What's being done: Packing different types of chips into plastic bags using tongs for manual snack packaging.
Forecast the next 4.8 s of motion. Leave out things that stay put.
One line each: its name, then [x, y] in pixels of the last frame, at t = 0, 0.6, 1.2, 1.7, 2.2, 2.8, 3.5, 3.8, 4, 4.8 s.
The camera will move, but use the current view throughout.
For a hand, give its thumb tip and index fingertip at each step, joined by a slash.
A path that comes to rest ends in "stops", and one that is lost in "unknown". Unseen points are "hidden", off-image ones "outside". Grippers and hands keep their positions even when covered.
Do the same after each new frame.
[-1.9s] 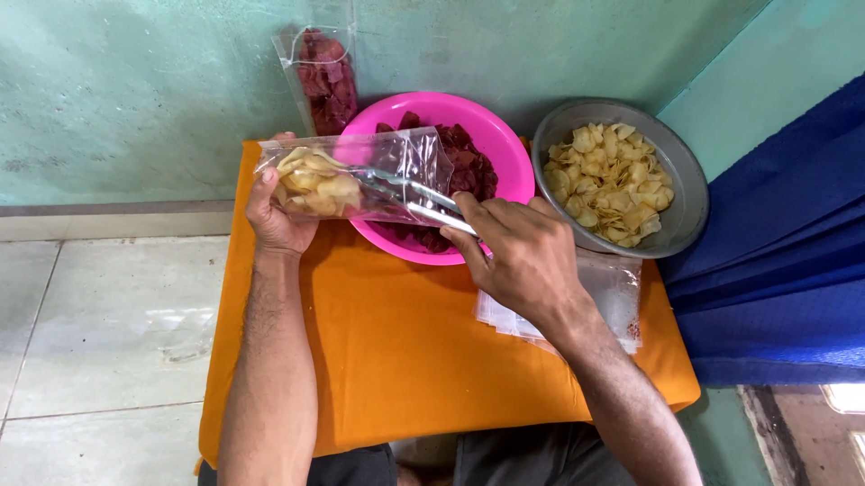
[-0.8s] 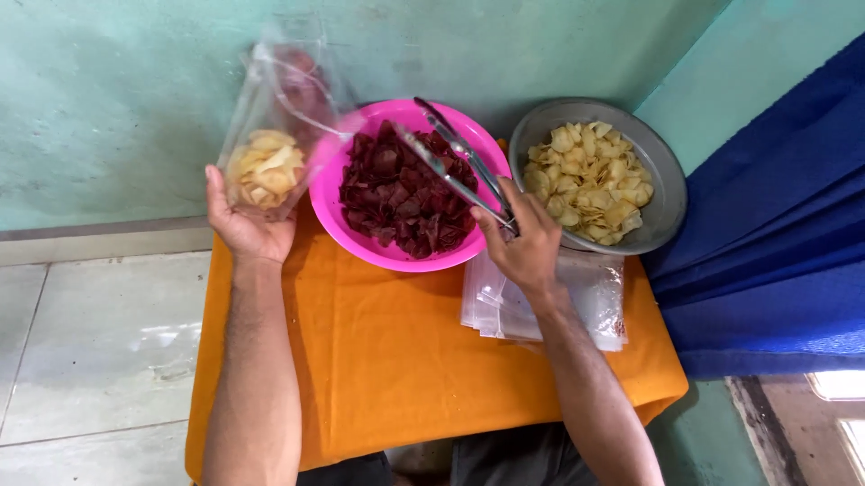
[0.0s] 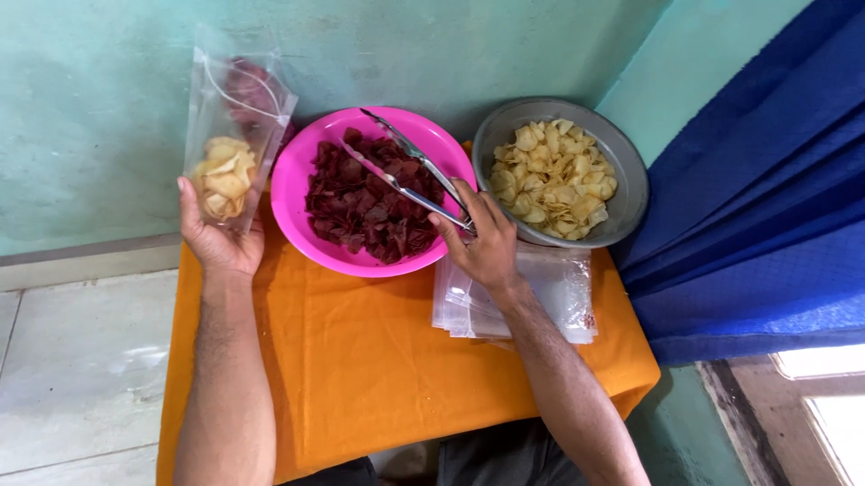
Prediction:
clear plastic bag of yellow chips: [234, 140] [232, 139] [232, 139] [238, 139] [242, 145] [241, 148] [266, 162] [272, 174] [289, 187] [295, 191]
metal tongs: [411, 173] [409, 169] [410, 168] [408, 167] [456, 148] [557, 181] [505, 165] [413, 189] [377, 198] [356, 202]
pale yellow chips portion: hidden hidden hidden hidden hidden hidden [433, 121] [321, 164] [282, 179] hidden
left hand: [174, 173]/[210, 164] [189, 183]/[222, 155] [172, 188]/[217, 158] [186, 183]/[224, 161] [178, 176]/[217, 172] [173, 180]/[213, 177] [174, 178]/[221, 177] [186, 185]/[226, 178] [202, 194]/[219, 161] [207, 198]/[226, 158]
right hand: [433, 212]/[449, 181] [434, 214]/[457, 177] [434, 215]/[457, 177] [432, 216]/[455, 177] [466, 190]/[495, 154] [560, 208]/[588, 185] [560, 194]/[555, 188] [488, 210]/[478, 209] [447, 219]/[442, 211] [415, 223]/[416, 212]

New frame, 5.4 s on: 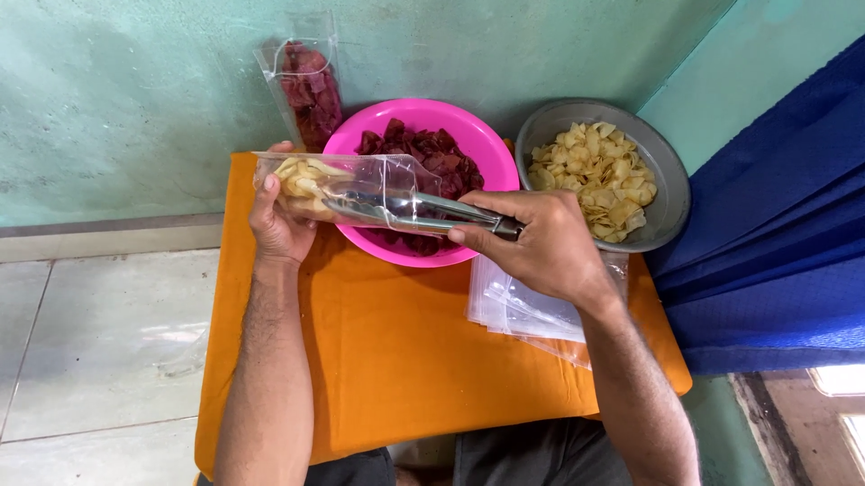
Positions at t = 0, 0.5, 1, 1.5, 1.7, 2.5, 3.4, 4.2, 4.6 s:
clear plastic bag of yellow chips: [346, 189] [345, 189] [341, 188] [335, 172] [324, 147] [304, 130] [282, 120] [284, 134] [286, 135]
metal tongs: [419, 212] [393, 200] [385, 198] [452, 194] [487, 138] [468, 155] [485, 152] [476, 154] [473, 153]
left hand: [269, 175]/[287, 141] [270, 180]/[283, 139] [283, 181]/[277, 146] [263, 170]/[274, 146] [231, 158]/[266, 154] [216, 161]/[271, 157] [233, 172]/[265, 152] [228, 174]/[257, 167] [224, 173]/[257, 166]
right hand: [461, 235]/[461, 203] [435, 218]/[433, 224] [421, 213]/[421, 221] [508, 218]/[503, 209] [550, 175]/[534, 190] [480, 201]/[508, 175] [496, 201]/[524, 173] [490, 199]/[514, 173] [488, 197]/[511, 172]

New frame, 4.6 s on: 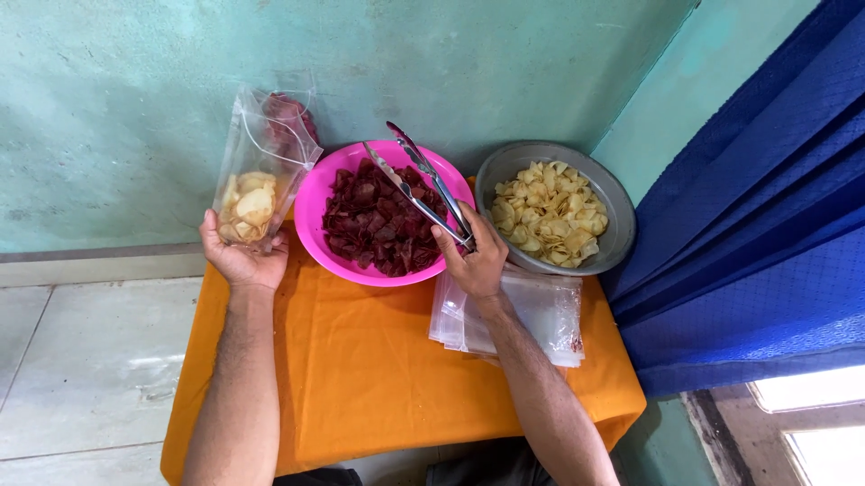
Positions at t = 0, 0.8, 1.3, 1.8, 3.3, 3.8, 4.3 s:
metal tongs: [422, 188] [419, 189] [419, 189] [426, 186] [439, 176] [449, 170] [554, 209]
left hand: [204, 205]/[236, 199] [210, 203]/[245, 196] [217, 199]/[242, 192] [227, 203]/[246, 191] [224, 202]/[244, 187] stops
right hand: [435, 226]/[455, 204] [432, 227]/[452, 205] [434, 228]/[452, 206] [437, 227]/[452, 208] [451, 221]/[467, 204] [460, 216]/[473, 202] [570, 239]/[588, 227]

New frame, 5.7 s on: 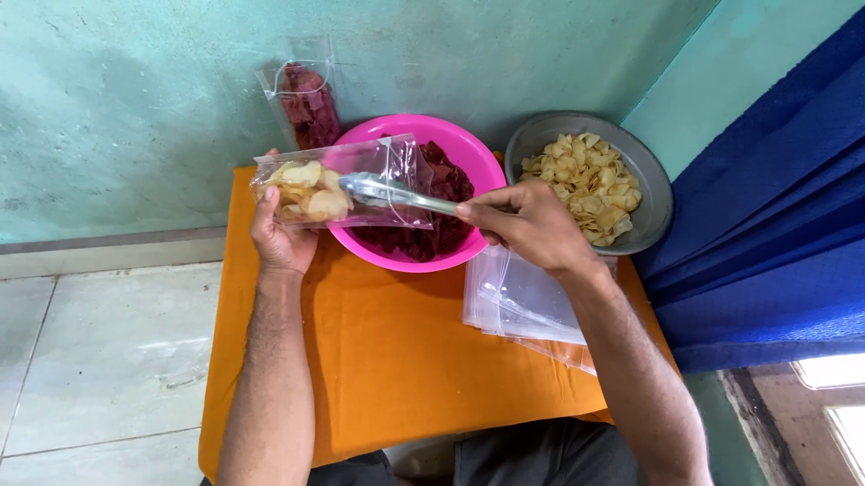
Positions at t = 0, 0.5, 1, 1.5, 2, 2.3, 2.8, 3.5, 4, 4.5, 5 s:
clear plastic bag of yellow chips: [343, 185] [344, 186] [345, 181] [345, 178] [344, 182] [347, 184] [345, 183] [346, 189] [326, 160] [311, 149] [320, 155]
metal tongs: [416, 200] [411, 191] [406, 185] [439, 187] [415, 196] [408, 196] [417, 191] [401, 203] [484, 153] [533, 144] [607, 202]
left hand: [268, 185]/[274, 151] [271, 186]/[273, 147] [274, 184]/[273, 147] [269, 181]/[272, 147] [271, 181]/[274, 147] [272, 183]/[276, 145] [268, 182]/[274, 145] [270, 185]/[277, 146] [249, 174]/[273, 166] stops
right hand: [465, 214]/[459, 216] [445, 202]/[448, 209] [435, 205]/[436, 207] [474, 213]/[478, 199] [457, 215]/[457, 210] [446, 209]/[444, 210] [460, 215]/[459, 211] [436, 233]/[437, 210] [507, 194]/[510, 180] [538, 188]/[560, 164] [614, 226]/[633, 214]

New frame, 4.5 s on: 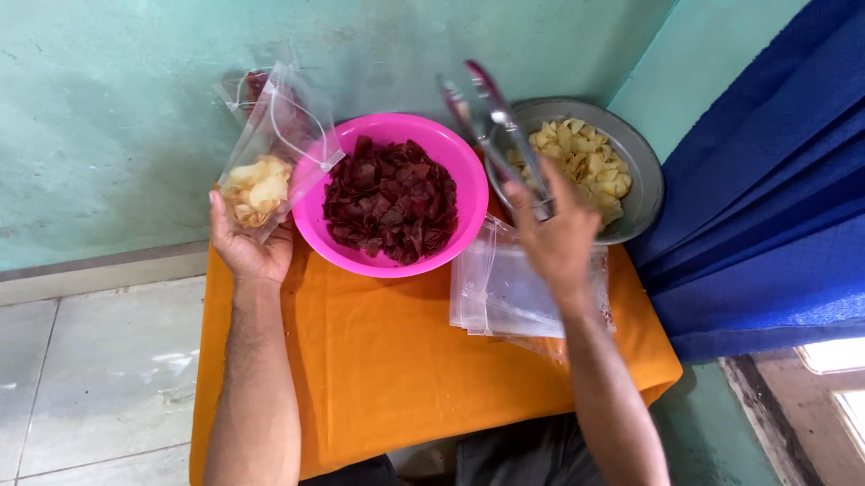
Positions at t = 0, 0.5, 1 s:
metal tongs: [500, 138] [587, 191] [555, 196]
right hand: [508, 184]/[530, 156] [595, 216]/[615, 202] [555, 223]/[571, 213]

